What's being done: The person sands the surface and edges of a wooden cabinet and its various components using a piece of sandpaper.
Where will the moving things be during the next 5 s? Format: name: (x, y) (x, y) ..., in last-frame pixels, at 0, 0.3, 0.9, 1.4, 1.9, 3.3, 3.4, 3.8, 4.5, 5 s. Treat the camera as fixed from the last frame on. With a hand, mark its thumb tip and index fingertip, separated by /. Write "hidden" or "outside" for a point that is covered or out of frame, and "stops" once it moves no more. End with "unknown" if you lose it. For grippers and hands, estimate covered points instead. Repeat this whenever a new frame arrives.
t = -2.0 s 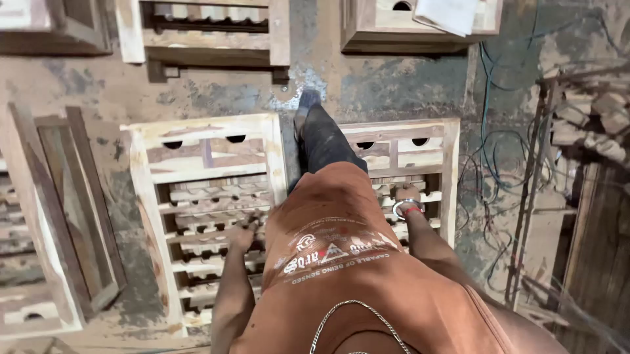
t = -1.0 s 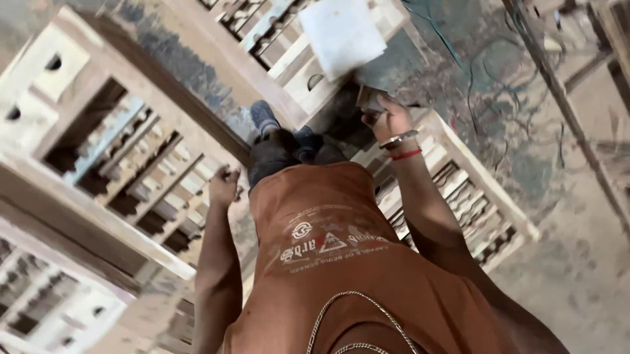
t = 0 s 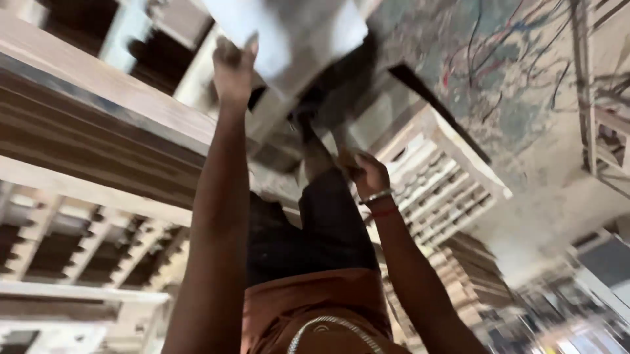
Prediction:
small folded piece of sandpaper: (348, 159) (347, 147) (294, 131) (312, 96) (328, 108) outside outside outside outside outside
white foam sheet: (285, 25) (282, 56) (190, 106) (202, 93) (205, 85) (216, 83) stops
left hand: (255, 48)/(218, 43) (255, 53)/(242, 47) (178, 128)/(165, 127) (196, 120)/(183, 133) (201, 116)/(176, 138) (320, 64)/(284, 43) (319, 63)/(283, 43) (320, 64)/(287, 48) (318, 67)/(286, 42) (318, 68)/(286, 42)
right hand: (361, 155)/(352, 148) (354, 143)/(346, 143) (301, 128)/(294, 127) (314, 91)/(309, 92) (333, 107)/(328, 107) outside outside outside outside outside

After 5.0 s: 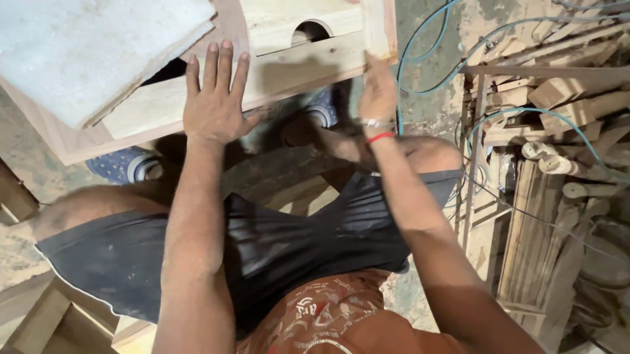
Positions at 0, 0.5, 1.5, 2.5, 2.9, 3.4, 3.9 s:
small folded piece of sandpaper: (368, 59) (366, 63) (277, 99) (273, 83) (212, 106) (185, 127) (159, 139)
left hand: (262, 114)/(243, 52) (261, 114)/(243, 51) (279, 205)/(283, 188) (282, 200)/(280, 186) (283, 206)/(283, 193) (289, 228)/(288, 212) (289, 221)/(290, 216)
right hand: (368, 80)/(367, 53) (371, 72)/(364, 55) (289, 103)/(283, 90) (281, 97)/(269, 73) (234, 120)/(211, 106) (203, 133)/(176, 118) (180, 147)/(151, 132)

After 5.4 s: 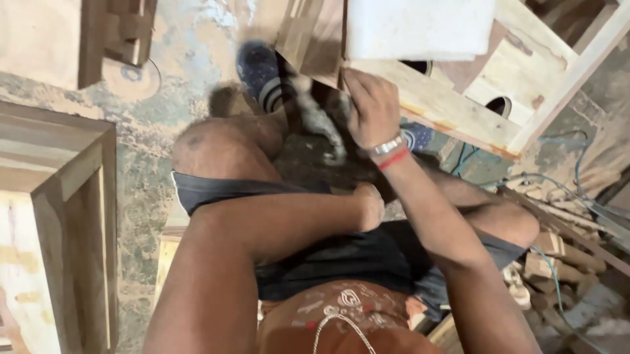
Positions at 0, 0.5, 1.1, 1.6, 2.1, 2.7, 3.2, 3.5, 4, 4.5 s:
small folded piece of sandpaper: (344, 77) (324, 84) (307, 83) (301, 69) (299, 82) (371, 106) (461, 157) (461, 139) (426, 120) (387, 147)
left hand: (366, 216)/(368, 216) (364, 212)/(364, 212) (365, 208)/(365, 207) (367, 204)/(367, 201) (365, 202)/(364, 199) (368, 194)/(367, 189) (384, 162)/(374, 145) (387, 175)/(380, 151) (373, 203)/(366, 185) (386, 231)/(382, 208)
right hand: (356, 100)/(347, 72) (333, 99)/(320, 77) (318, 97)/(304, 73) (312, 86)/(301, 60) (311, 99)/(294, 84) (386, 116)/(376, 109) (474, 165)/(470, 149) (459, 150)/(470, 136) (409, 138)/(423, 119) (389, 148)/(392, 142)

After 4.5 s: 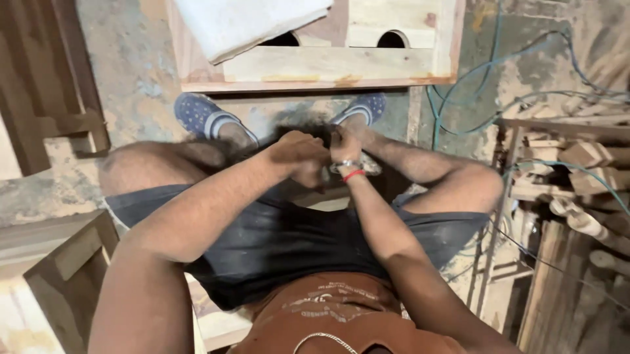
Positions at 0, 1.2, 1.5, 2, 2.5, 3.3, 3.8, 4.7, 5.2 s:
small folded piece of sandpaper: (335, 132) (359, 115) (369, 129) (375, 106) (213, 9) (201, 41) (194, 25) (210, 20) (220, 33)
white foam sheet: (246, 20) (254, 6) (300, 10) (351, 6) stops
left hand: (323, 192)/(315, 174) (225, 13)/(161, 1) (283, 41)/(247, 24) (317, 150)/(308, 132) (309, 166)/(310, 160) (304, 171)/(306, 160) (305, 174)/(306, 161) (308, 164)/(313, 157) (303, 165)/(307, 158)
right hand: (335, 132)/(337, 125) (366, 117)/(363, 118) (378, 131)/(376, 131) (384, 107)/(384, 100) (222, 16)/(211, 0) (209, 39)/(198, 31) (210, 26)/(195, 19) outside/(230, 4) (225, 34)/(218, 22)

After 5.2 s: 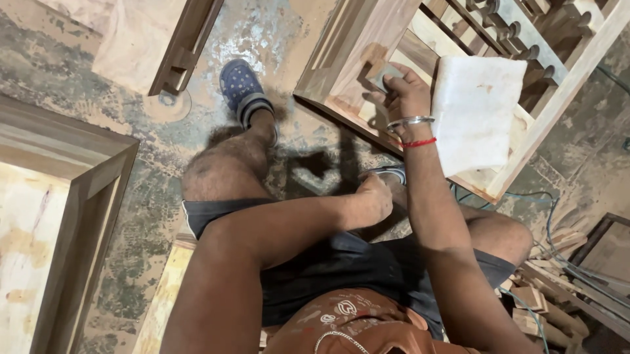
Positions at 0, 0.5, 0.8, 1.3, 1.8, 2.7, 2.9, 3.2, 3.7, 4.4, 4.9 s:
small folded piece of sandpaper: (384, 76) (389, 37) (374, 37) (368, 34) (368, 29) (362, 45) (360, 49) (358, 54) (341, 82) (334, 106) (353, 83)
right hand: (389, 80)/(388, 67) (394, 41)/(394, 25) (385, 54)/(373, 38) (370, 37)/(367, 32) (368, 44)/(365, 33) (359, 11)/(357, 0) (340, 6)/(346, 6) (356, 53)/(362, 44) (348, 94)/(344, 83) (342, 112)/(334, 97) (359, 94)/(350, 83)

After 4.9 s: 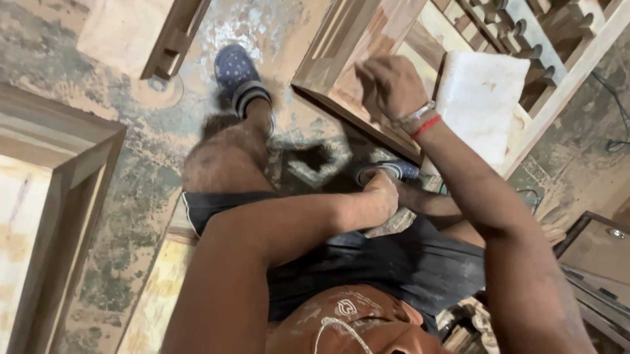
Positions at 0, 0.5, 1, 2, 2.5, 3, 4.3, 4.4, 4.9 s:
small folded piece of sandpaper: (360, 71) (350, 72) (348, 71) (355, 66) (363, 61) (383, 135) (509, 158) (508, 160) (514, 159)
left hand: (377, 208)/(381, 205) (377, 206)/(380, 204) (379, 205)/(382, 201) (373, 226)/(374, 223) (370, 219)/(372, 216) (355, 216)/(357, 211) (432, 186)/(463, 163) (431, 184)/(458, 162) (437, 175)/(468, 161)
right hand: (365, 83)/(357, 71) (356, 89)/(351, 73) (349, 88)/(346, 69) (357, 85)/(354, 63) (366, 82)/(361, 66) (387, 139)/(382, 139) (499, 170)/(507, 157) (489, 174)/(503, 162) (511, 165)/(514, 159)

